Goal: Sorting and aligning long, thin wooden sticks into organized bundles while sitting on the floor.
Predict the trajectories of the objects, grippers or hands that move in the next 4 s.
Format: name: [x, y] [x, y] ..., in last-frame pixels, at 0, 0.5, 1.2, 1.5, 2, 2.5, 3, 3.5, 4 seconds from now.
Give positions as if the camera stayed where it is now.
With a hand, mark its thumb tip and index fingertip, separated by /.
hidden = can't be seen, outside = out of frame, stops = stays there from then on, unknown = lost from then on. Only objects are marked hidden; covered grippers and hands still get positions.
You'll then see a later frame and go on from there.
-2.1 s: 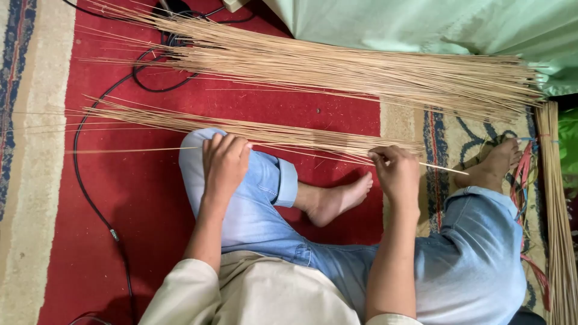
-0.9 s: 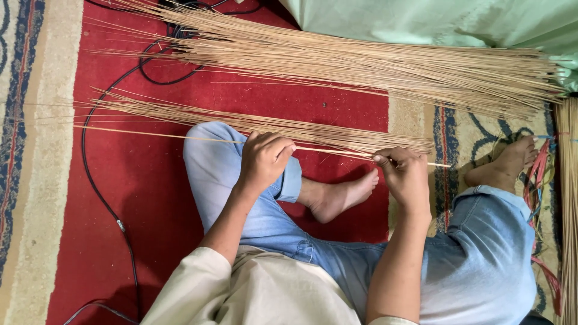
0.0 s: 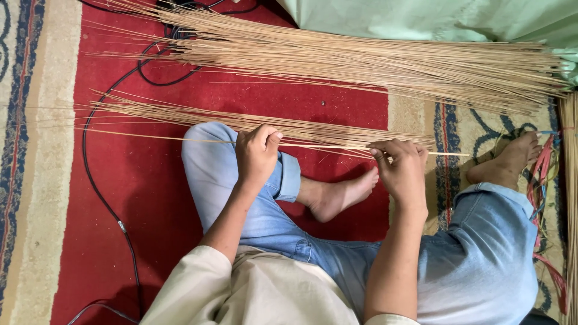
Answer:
long thin wooden stick: [275, 144] [289, 140] [290, 134] [313, 96] [304, 111] [250, 135] [249, 141] [288, 147] [282, 154]
left hand: [280, 132]/[278, 139] [278, 124]/[278, 133] [310, 124]/[312, 129] [278, 114]/[282, 116] [276, 117]/[279, 114] [238, 129]/[232, 132] [245, 140]/[240, 146] [263, 144]/[261, 150] [272, 153]/[270, 156]
right hand: [370, 151]/[370, 150] [367, 153]/[368, 154] [364, 149]/[366, 150] [391, 146]/[394, 146] [385, 150]/[387, 149] [362, 149]/[363, 150] [351, 148]/[352, 148] [335, 155]/[334, 154] [316, 161]/[315, 158]

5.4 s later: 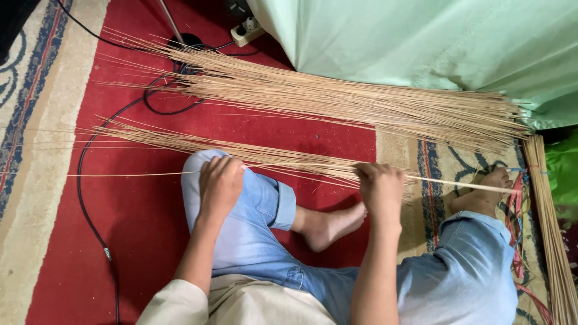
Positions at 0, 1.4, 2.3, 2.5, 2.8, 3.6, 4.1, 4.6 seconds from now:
small bundle of thin wooden sticks: [253, 155] [253, 155] [253, 155] [253, 155] [259, 142] [255, 150] [259, 153] [258, 154]
long thin wooden stick: [291, 165] [270, 170] [254, 149] [253, 151] hidden hidden hidden hidden
left hand: [244, 165]/[242, 169] [259, 169]/[256, 173] [255, 150]/[249, 152] [279, 154]/[273, 155] [275, 155]/[269, 154] [279, 163]/[279, 158] [280, 163]/[279, 161] [292, 170]/[284, 153]
right hand: [356, 173]/[356, 171] [336, 174]/[337, 172] [352, 166]/[352, 164] [338, 170]/[337, 167] [355, 173]/[357, 169] [352, 180]/[359, 173] [358, 180]/[357, 172] [340, 175]/[350, 159]

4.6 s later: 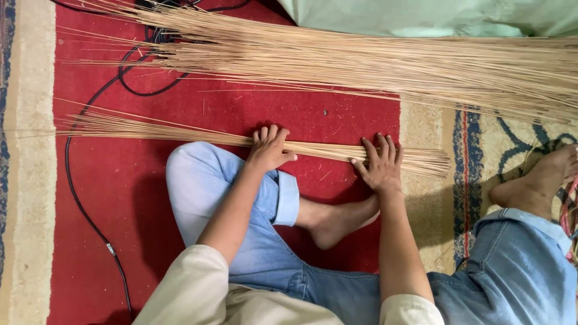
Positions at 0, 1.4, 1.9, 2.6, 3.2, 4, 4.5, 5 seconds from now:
small bundle of thin wooden sticks: [255, 143] [246, 153] stops
long thin wooden stick: hidden [273, 157] [225, 183] [260, 178] [292, 193] [295, 193] [343, 192] [295, 186]
left hand: [296, 155]/[286, 135] [259, 161]/[256, 163] [245, 179]/[245, 182] [235, 180]/[232, 183] [279, 196]/[273, 204] [279, 196]/[270, 200] [229, 183]/[224, 187] [242, 183]/[237, 191]
right hand: [352, 159]/[364, 139] [311, 150]/[311, 149] [299, 180]/[298, 177] [378, 191]/[379, 189] [342, 193]/[343, 192] [338, 195]/[339, 194] [373, 194]/[377, 194] [369, 197]/[369, 195]

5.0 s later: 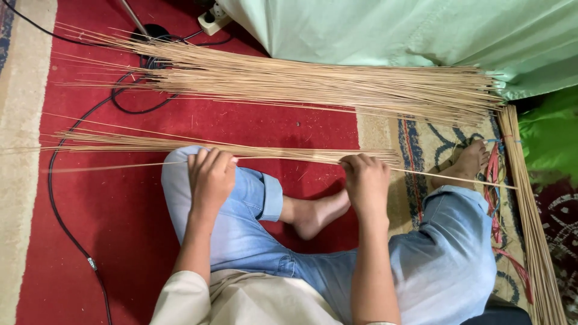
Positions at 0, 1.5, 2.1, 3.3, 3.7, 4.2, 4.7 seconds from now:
long thin wooden stick: [282, 158] [236, 157] [256, 166] [241, 139] [233, 143] hidden hidden
left hand: [237, 155]/[232, 162] [232, 158]/[225, 160] [257, 167]/[250, 172] [250, 139]/[246, 142] [250, 144]/[247, 144] [263, 155]/[263, 142] [262, 148]/[261, 148]
right hand: [343, 166]/[343, 165] [355, 165]/[354, 162] [322, 167]/[320, 165] [339, 144]/[339, 142] [348, 153]/[347, 149] [336, 161]/[345, 148] [331, 161]/[344, 155]

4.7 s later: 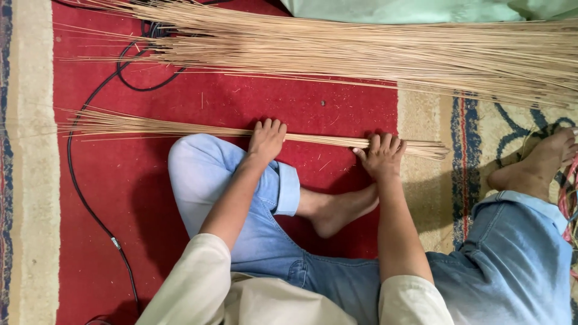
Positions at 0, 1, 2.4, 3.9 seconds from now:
small bundle of thin wooden sticks: [257, 134] [256, 133] [227, 150] [227, 150]
long thin wooden stick: hidden hidden [253, 126] [236, 165]
left hand: [280, 133]/[280, 132] [291, 124]/[282, 111] [227, 134]/[219, 142] [261, 163]/[262, 164]
right hand: [358, 149]/[374, 142] [354, 130]/[367, 120] [340, 123]/[338, 119] [364, 169]/[364, 169]

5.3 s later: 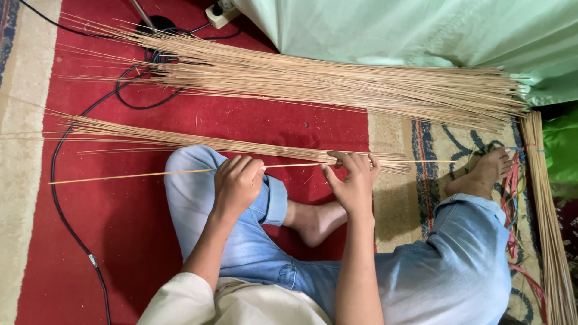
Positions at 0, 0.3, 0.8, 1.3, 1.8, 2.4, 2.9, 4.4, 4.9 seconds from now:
long thin wooden stick: [253, 167] [246, 166] [224, 163] [248, 159] [327, 171] [355, 169] [309, 172] [238, 173] [246, 165]
left hand: [262, 164]/[260, 168] [259, 163]/[255, 166] [243, 157]/[237, 164] [244, 158]/[237, 166] [283, 168]/[274, 173] [254, 164]/[245, 169] [285, 172]/[280, 178] [247, 176]/[240, 177] [232, 165]/[224, 172]
right hand: [323, 167]/[328, 155] [339, 165]/[335, 161] [341, 160]/[347, 165] [331, 171]/[338, 173] [324, 175]/[330, 173] [371, 171]/[374, 172] [335, 172]/[341, 172] [324, 169]/[328, 167] [336, 170]/[337, 170]

